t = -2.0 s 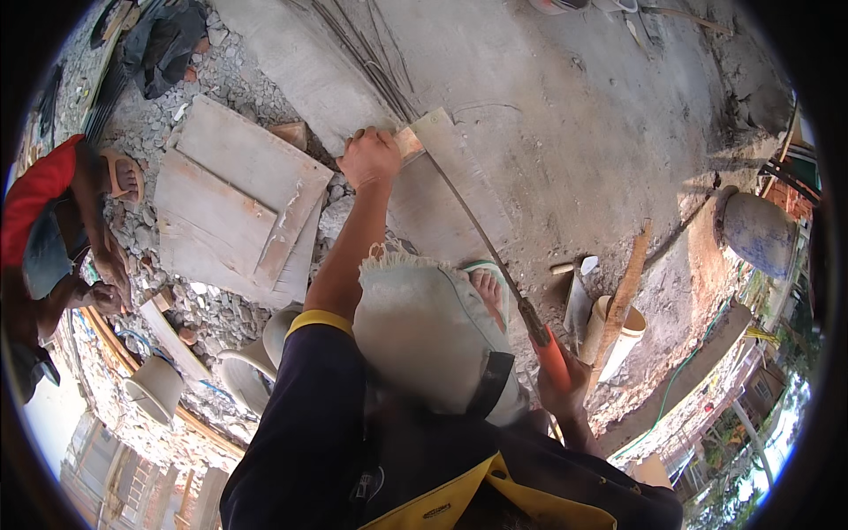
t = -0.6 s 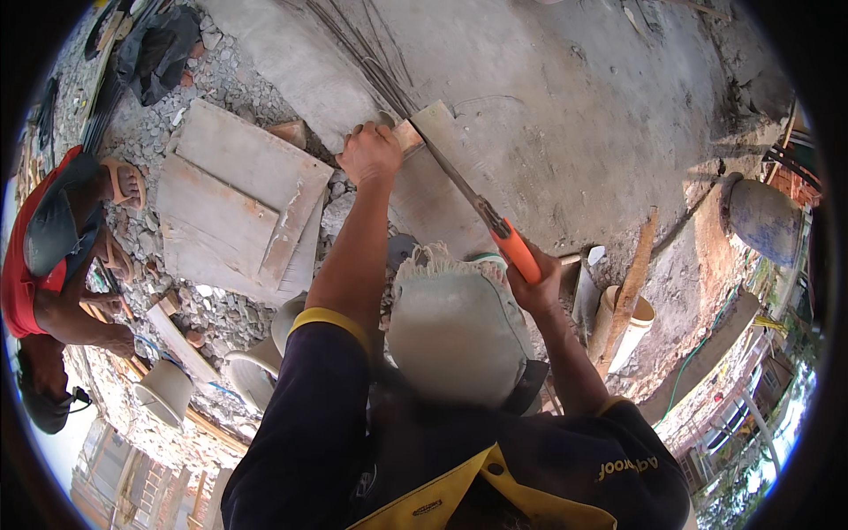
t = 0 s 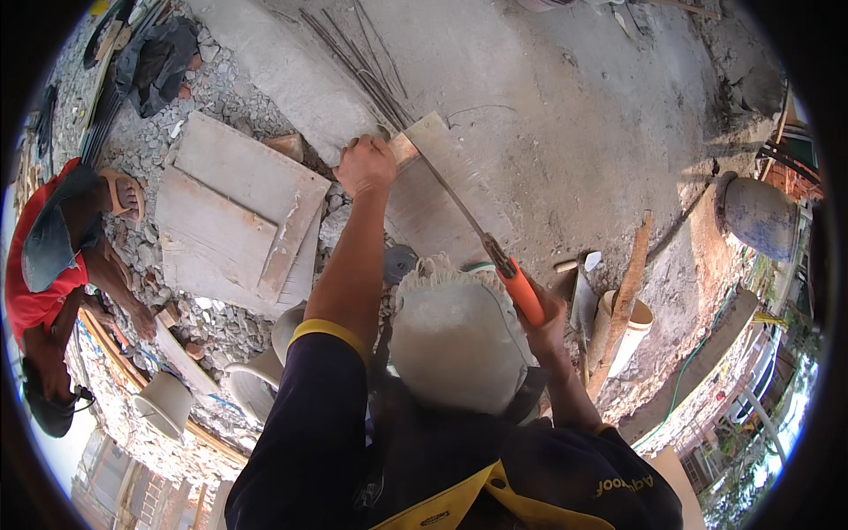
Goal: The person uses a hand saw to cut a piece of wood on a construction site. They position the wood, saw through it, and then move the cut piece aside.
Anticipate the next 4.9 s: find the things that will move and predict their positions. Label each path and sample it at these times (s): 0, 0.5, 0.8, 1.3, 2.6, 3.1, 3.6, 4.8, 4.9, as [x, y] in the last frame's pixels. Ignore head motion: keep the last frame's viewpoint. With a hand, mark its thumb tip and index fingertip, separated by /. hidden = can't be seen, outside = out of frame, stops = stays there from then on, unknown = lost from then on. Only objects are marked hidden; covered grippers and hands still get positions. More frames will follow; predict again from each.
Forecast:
hand saw with orange handle: [477, 231] [499, 262] [463, 209] [457, 207] [516, 280] [504, 257] [472, 228] [501, 270] [477, 241]
right hand: [518, 307]/[521, 273] [534, 331]/[534, 297] [517, 296]/[513, 261] [509, 289]/[510, 258] [554, 354]/[552, 322] [539, 331]/[538, 298] [520, 317]/[518, 286] [531, 337]/[534, 306] [524, 327]/[526, 296]

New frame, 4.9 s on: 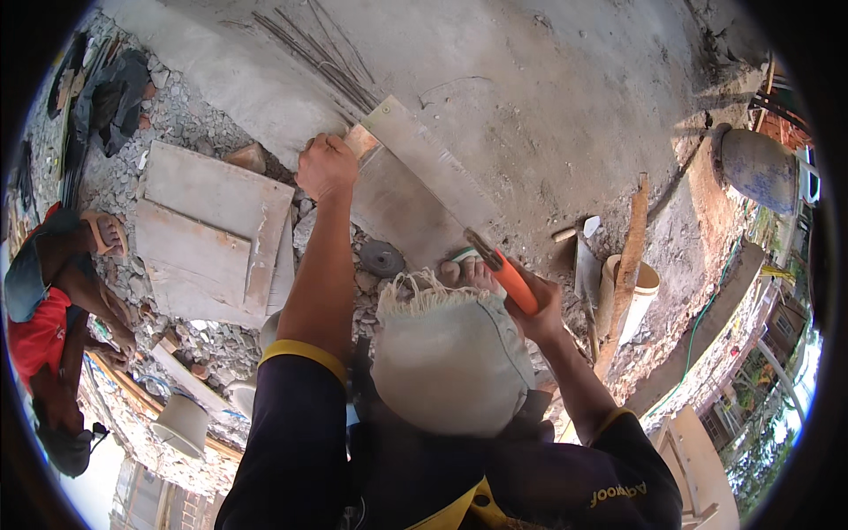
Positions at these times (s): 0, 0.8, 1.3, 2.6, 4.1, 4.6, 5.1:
hand saw with orange handle: [458, 223] [494, 256] [545, 267] [593, 174] [526, 167] [633, 234] [643, 342]
plywood board with wooden block: [400, 208] [398, 201] [390, 187] [381, 147] [386, 180] [412, 214] [442, 239]
left hand: [329, 138]/[329, 142] [325, 136]/[323, 140] [324, 124]/[319, 129] [322, 144]/[283, 136] [332, 208]/[327, 217] [334, 204]/[324, 213] [385, 218]/[376, 223]
right hand: [519, 309]/[517, 276] [525, 315]/[524, 280] [573, 343]/[582, 311] [594, 279]/[588, 274] [554, 257]/[555, 238] [630, 366]/[641, 346] [619, 429]/[625, 413]

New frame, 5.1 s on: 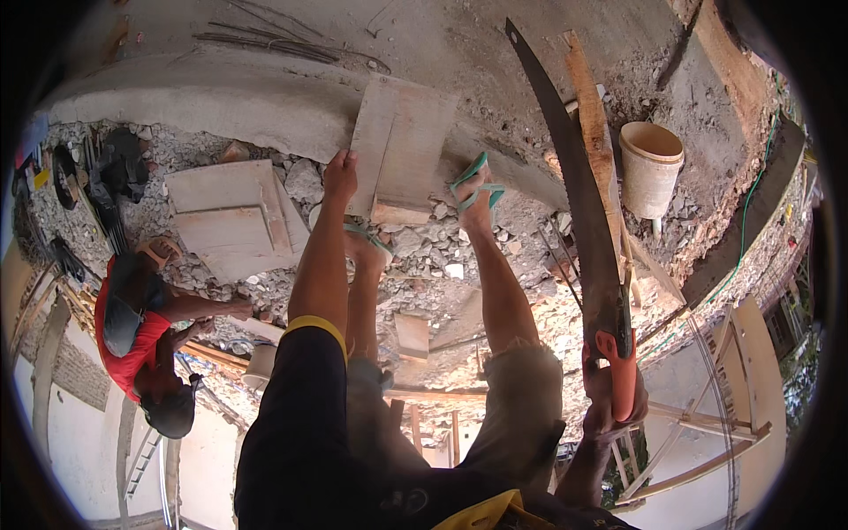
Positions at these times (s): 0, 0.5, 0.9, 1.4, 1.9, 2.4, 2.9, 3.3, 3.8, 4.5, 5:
hand saw with orange handle: [587, 219] [493, 232] [428, 195] [412, 179] [407, 194] [414, 184] [409, 179] [411, 184] [427, 186] [419, 170] [418, 187]
plywood board with wooden block: [413, 151] [441, 151] [435, 154] stops
left hand: [355, 151]/[353, 157] [386, 161]/[376, 159] [374, 144]/[371, 133] [400, 83]/[404, 73] [406, 82]/[405, 81] [406, 81]/[391, 73] [405, 85]/[396, 80] [402, 86]/[395, 80] [404, 78]/[402, 75] [404, 81]/[404, 78] [406, 84]/[408, 80]
right hand: [566, 316]/[576, 300] [501, 331]/[503, 319] [423, 296]/[440, 272] [388, 273]/[412, 245] [388, 289]/[415, 260] [402, 269]/[424, 240] [393, 260]/[427, 229] [397, 271]/[426, 241] [414, 280]/[434, 259] [401, 266]/[422, 240] [407, 253]/[431, 222]

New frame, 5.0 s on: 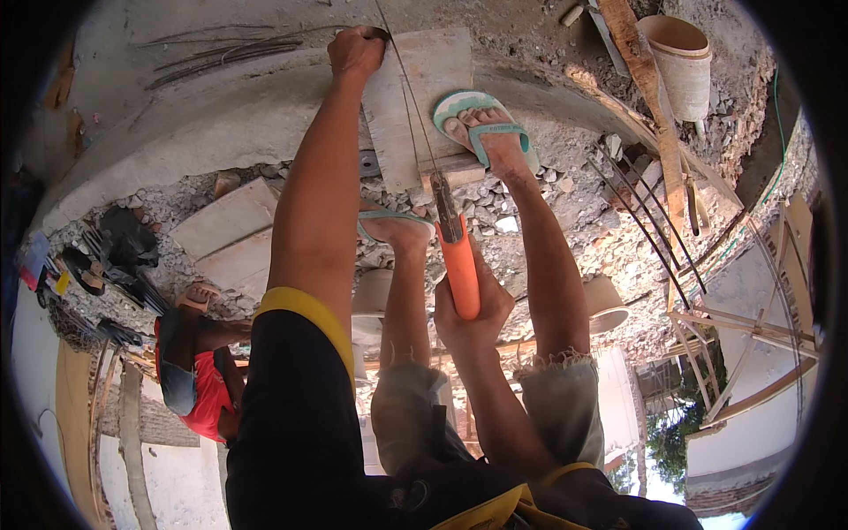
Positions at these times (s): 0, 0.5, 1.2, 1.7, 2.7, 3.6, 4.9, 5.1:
hand saw with orange handle: [432, 159] [441, 165] [425, 132] [430, 169] [407, 74] [422, 120] [445, 175] [416, 90]
plywood board with wooden block: [439, 103] [439, 102] [437, 100] [439, 103] [443, 80] [442, 93] [441, 101] [442, 75]
left hand: [379, 38]/[380, 33] [380, 45]/[359, 44] stops
right hand: [443, 244]/[462, 198] [456, 255]/[475, 207] [444, 241]/[456, 196] [450, 253]/[466, 204] [444, 174]/[450, 158] [446, 218]/[454, 187] [466, 272]/[478, 232] [447, 196]/[456, 174]

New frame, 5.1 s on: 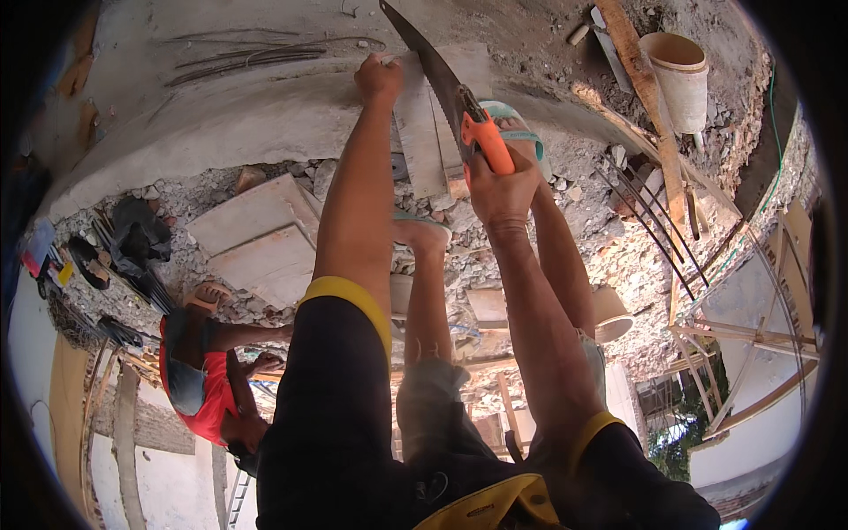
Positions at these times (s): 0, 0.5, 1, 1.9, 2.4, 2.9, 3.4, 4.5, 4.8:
hand saw with orange handle: [450, 95] [442, 88] [448, 108] [456, 133] [475, 225] [474, 180] [470, 194] [477, 156] [456, 122]
plywood board with wooden block: [464, 87] [466, 96] [467, 104] [468, 108] [463, 116] [459, 112] [462, 113] [468, 111] [466, 104]
right hand: [477, 192]/[483, 174] [469, 184]/[476, 161] [469, 203]/[475, 181] [475, 220]/[480, 211] [494, 296]/[503, 256] [491, 245]/[496, 215] [500, 295]/[508, 256] [515, 234]/[516, 218] [499, 223]/[499, 207]

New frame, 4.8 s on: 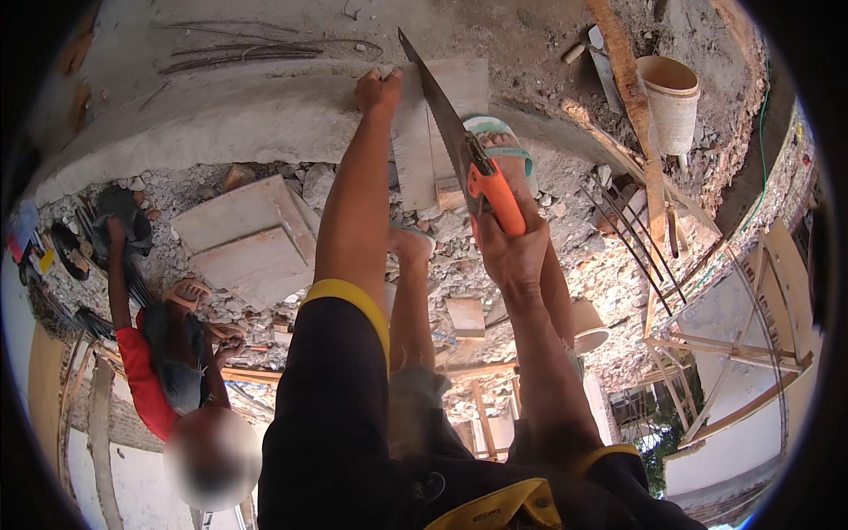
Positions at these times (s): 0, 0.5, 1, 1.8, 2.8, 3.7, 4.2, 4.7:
hand saw with orange handle: [453, 136] [473, 216] [474, 176] [586, 167] [376, 160] [322, 347] outside outside
plywood board with wooden block: [460, 117] [455, 127] [455, 123] [459, 142] [322, 297] outside hidden hidden
narrow plywood strip: hidden hidden hidden hidden hidden [159, 521] outside [273, 460]
left hand: [398, 69]/[379, 75] [400, 78]/[376, 78] [391, 77]/[375, 77] [415, 129]/[403, 121] [309, 354]/[294, 338] outside/[164, 515] unknown
right hand: [489, 237]/[489, 222] [500, 295]/[502, 273] [512, 275]/[516, 251] [613, 323]/[621, 296] [431, 222]/[406, 197] outside unknown

